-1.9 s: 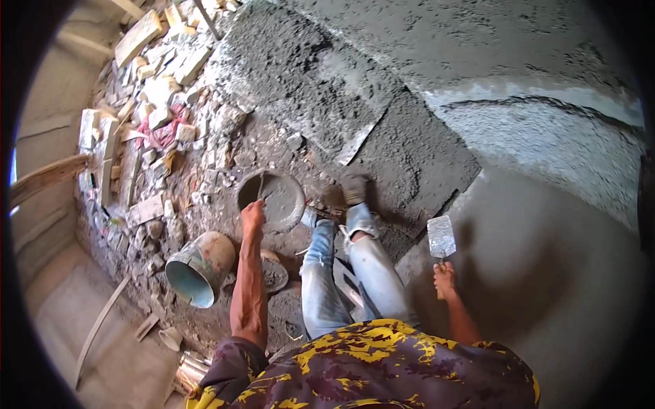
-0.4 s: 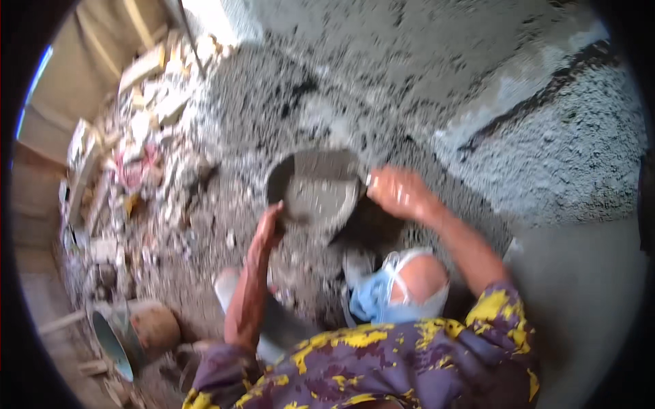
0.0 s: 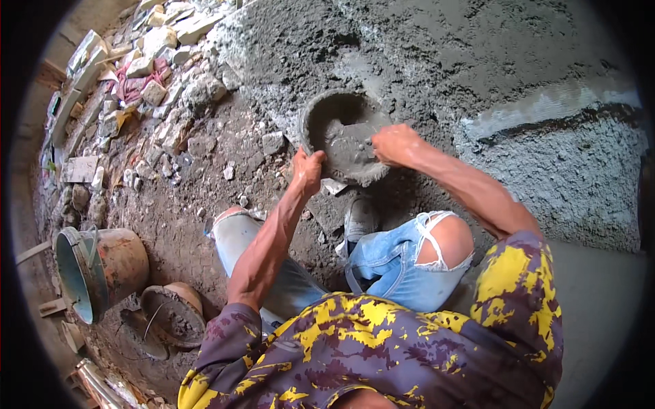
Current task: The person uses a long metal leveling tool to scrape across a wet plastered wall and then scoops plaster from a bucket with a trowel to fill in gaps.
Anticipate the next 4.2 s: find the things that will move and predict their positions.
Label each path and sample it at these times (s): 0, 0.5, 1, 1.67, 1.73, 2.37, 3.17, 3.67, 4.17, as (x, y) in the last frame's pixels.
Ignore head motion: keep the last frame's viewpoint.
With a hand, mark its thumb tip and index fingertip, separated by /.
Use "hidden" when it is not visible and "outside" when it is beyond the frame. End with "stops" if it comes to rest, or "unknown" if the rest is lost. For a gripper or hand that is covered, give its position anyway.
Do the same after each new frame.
small gray plaster bucket: (346, 137) (340, 147) (345, 146) (340, 146) (339, 144) (341, 138) (343, 147) (347, 159) (346, 121)
trowel with wooden handle: (360, 141) (356, 139) (379, 134) (354, 130) (349, 120) (419, 52) (367, 149) (260, 108) (539, 53)
left hand: (322, 154)/(319, 142) (317, 165)/(314, 150) (324, 166)/(321, 149) (320, 163)/(316, 147) (314, 166)/(310, 151) (313, 167)/(305, 153) (325, 167)/(318, 154) (321, 160)/(317, 148) (321, 148)/(315, 139)
right hand: (387, 144)/(391, 141) (390, 146)/(394, 140) (398, 148)/(404, 144) (383, 157)/(391, 151) (375, 145)/(384, 138) (408, 35)/(402, 36) (396, 170)/(405, 167) (313, 121)/(324, 115) (532, 84)/(525, 83)

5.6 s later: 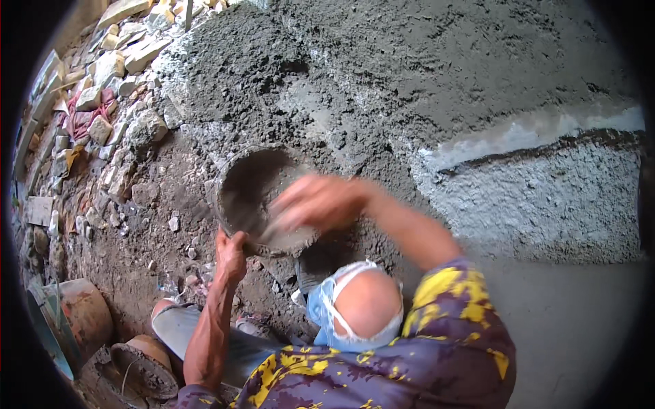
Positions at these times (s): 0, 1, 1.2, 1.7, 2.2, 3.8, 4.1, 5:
small gray plaster bucket: (264, 198) (267, 204) (263, 206) (271, 198) (261, 201) (277, 185) stops
trowel with wooden handle: (272, 225) (291, 198) (218, 171) (359, 34) (280, 175) (319, 214) stops
left hand: (245, 226)/(240, 217) (243, 238)/(236, 219) (237, 238)/(232, 220) (242, 237)/(235, 224) (223, 223)/(222, 216) unknown
right hand: (289, 218)/(278, 218) (320, 223)/(327, 217) (253, 194)/(268, 183) (360, 73)/(357, 72) (309, 175)/(315, 172) (420, 116)/(419, 117) (301, 109)/(296, 102) unknown

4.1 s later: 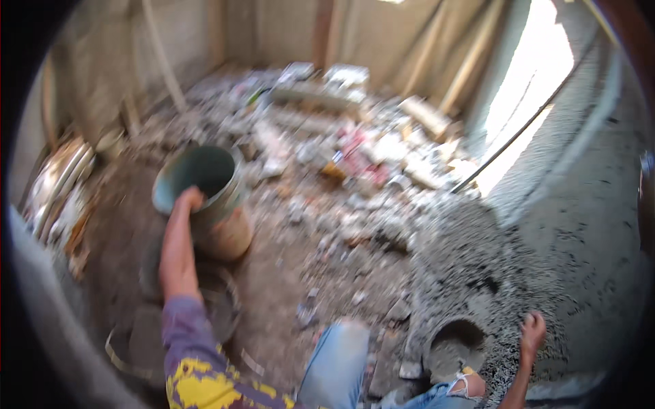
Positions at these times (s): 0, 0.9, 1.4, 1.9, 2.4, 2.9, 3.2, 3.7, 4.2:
translucent plastic cup: hidden hidden hidden (248, 138) (461, 278) (500, 377) (492, 384) (500, 372) (360, 222)
left hand: (202, 201)/(200, 199) (215, 216)/(216, 212) (217, 195)/(218, 187) (241, 124)/(247, 118) (464, 257)/(466, 247) (444, 307)/(445, 306) (433, 312)/(433, 308) (434, 315)/(434, 310) (422, 334)/(426, 327)
right hand: (529, 319)/(528, 316) (236, 201)/(231, 189) (244, 196)/(238, 182) (260, 211)/(257, 193) (441, 296)/(464, 268) (491, 384)/(504, 376) (482, 391)/(494, 384) (489, 378)/(501, 370) (346, 255)/(363, 210)

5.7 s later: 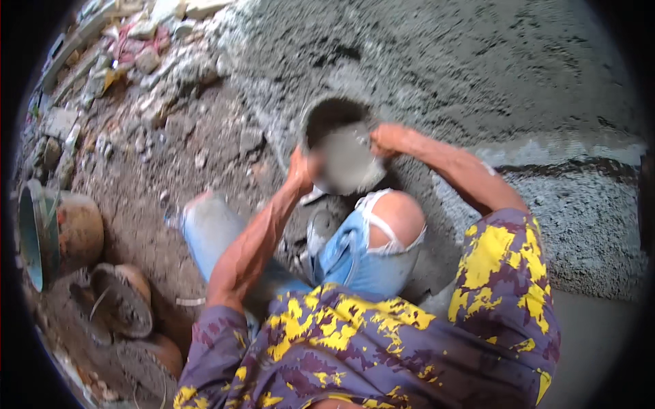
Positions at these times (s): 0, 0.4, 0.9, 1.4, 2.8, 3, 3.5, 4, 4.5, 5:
small gray plaster bucket: (343, 144) (340, 136) (339, 132) (339, 134) (335, 131) (340, 125) (346, 130) (355, 126) (347, 127) (346, 129)
trowel with wooden handle: (363, 141) (350, 154) (338, 128) (354, 108) (350, 101) (344, 86) (357, 111) (378, 136) (360, 130) (354, 125)
left hand: (312, 157)/(308, 145) (317, 154)/(315, 143) (314, 148)/(310, 135) (318, 149)/(314, 134) (313, 147)/(310, 133) (318, 142)/(315, 131) (323, 148)/(321, 134) (334, 140)/(330, 131) (326, 146)/(322, 133) (325, 147)/(319, 130)
right hand: (368, 150)/(374, 146) (366, 164)/(377, 167) (366, 135)/(367, 135) (375, 119)/(378, 119) (378, 117)/(381, 113) (383, 92)/(386, 92) (372, 127)/(375, 125) (381, 145)/(385, 145) (371, 135)/(375, 132) (368, 133)/(372, 134)

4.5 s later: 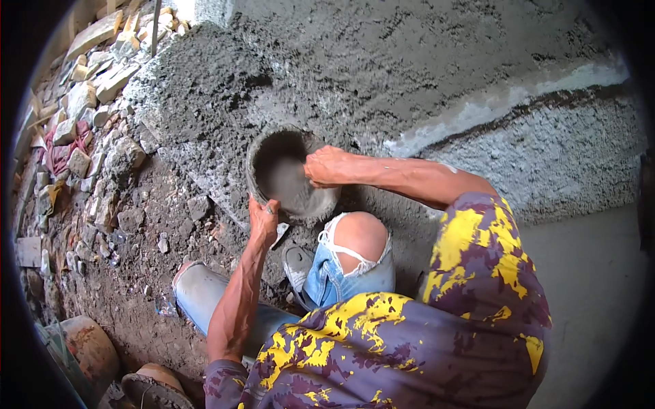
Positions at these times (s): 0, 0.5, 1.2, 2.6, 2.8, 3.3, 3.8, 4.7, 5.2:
small gray plaster bucket: (293, 174) (292, 180) (291, 179) (281, 186) (285, 181) (284, 187) (275, 225) (288, 366) (442, 225)
trowel with wooden handle: (305, 178) (299, 166) (287, 157) (272, 178) (292, 146) (302, 150) (307, 213) (495, 103) (485, 203)
left hand: (279, 202)/(271, 188) (278, 205)/(267, 189) (274, 205)/(262, 186) (268, 210)/(250, 196) (271, 206)/(254, 192) (277, 213)/(277, 213) (266, 274)/(257, 265) outside (450, 324)/(410, 323)
right hand: (318, 175)/(321, 171) (316, 167)/(320, 165) (311, 161)/(314, 157) (304, 163)/(306, 160) (316, 141)/(320, 141) (326, 155)/(333, 150) (357, 237)/(365, 230) (539, 133)/(537, 142) (514, 220)/(507, 214)

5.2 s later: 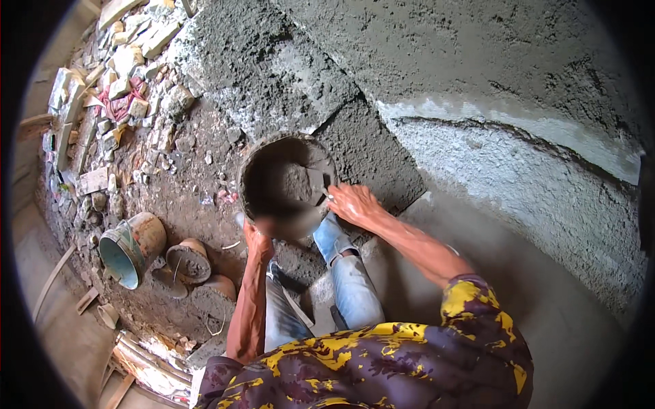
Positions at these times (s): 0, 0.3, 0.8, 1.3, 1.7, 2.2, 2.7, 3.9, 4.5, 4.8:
small gray plaster bucket: (288, 186) (253, 188) (203, 230) (236, 211) (191, 229) (189, 240) (207, 221) (198, 199) (145, 231) (158, 251)
trowel with wooden handle: (313, 183) (264, 191) (435, 97) (267, 195) (190, 257) (461, 65) (237, 214) (228, 166) (123, 268) outside
left hand: (267, 217)/(262, 212) (233, 224)/(230, 220) (191, 253)/(188, 246) (210, 244)/(210, 234) (173, 267)/(172, 255) (184, 277)/(178, 271) (188, 257)/(185, 244) (181, 243)/(179, 233) (139, 273)/(137, 264) (154, 280)/(149, 273)
right hand: (332, 196)/(335, 192) (303, 216)/(308, 209) (448, 138)/(444, 139) (281, 217)/(286, 211) (226, 284)/(235, 274) (471, 139)/(473, 141) (264, 236)/(266, 226) (243, 193)/(249, 192) (154, 258)/(165, 251) (356, 13)/(361, 21)

